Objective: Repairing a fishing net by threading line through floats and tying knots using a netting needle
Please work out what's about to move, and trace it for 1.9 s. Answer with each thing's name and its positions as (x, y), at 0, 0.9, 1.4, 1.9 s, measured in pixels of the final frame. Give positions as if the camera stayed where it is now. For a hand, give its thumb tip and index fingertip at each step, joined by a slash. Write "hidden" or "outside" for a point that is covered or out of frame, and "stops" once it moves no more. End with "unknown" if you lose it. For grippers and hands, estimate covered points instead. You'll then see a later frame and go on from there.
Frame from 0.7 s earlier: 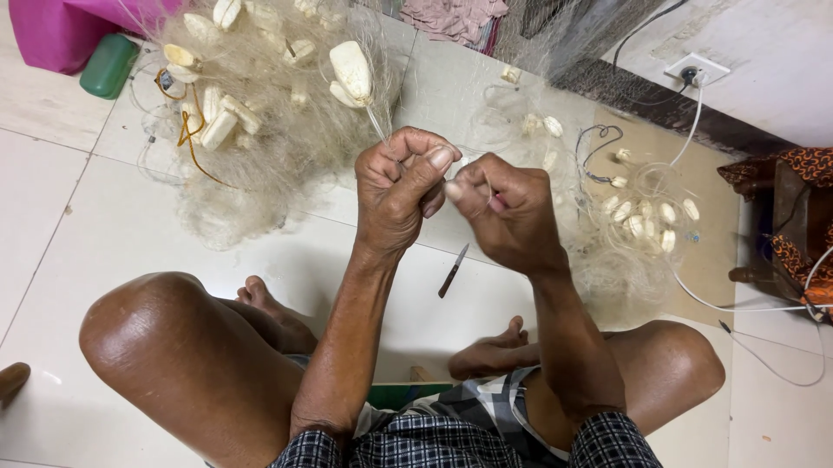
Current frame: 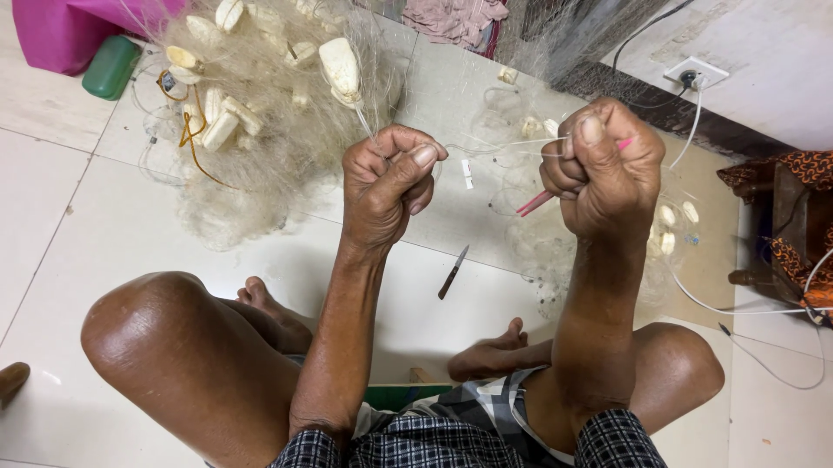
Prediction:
pink netting needle: (575, 178) (589, 136) (589, 137) (717, 229)
right hand: (590, 117)/(575, 151) (608, 54)/(595, 102) (572, 66)/(573, 113) (627, 227)/(620, 222)

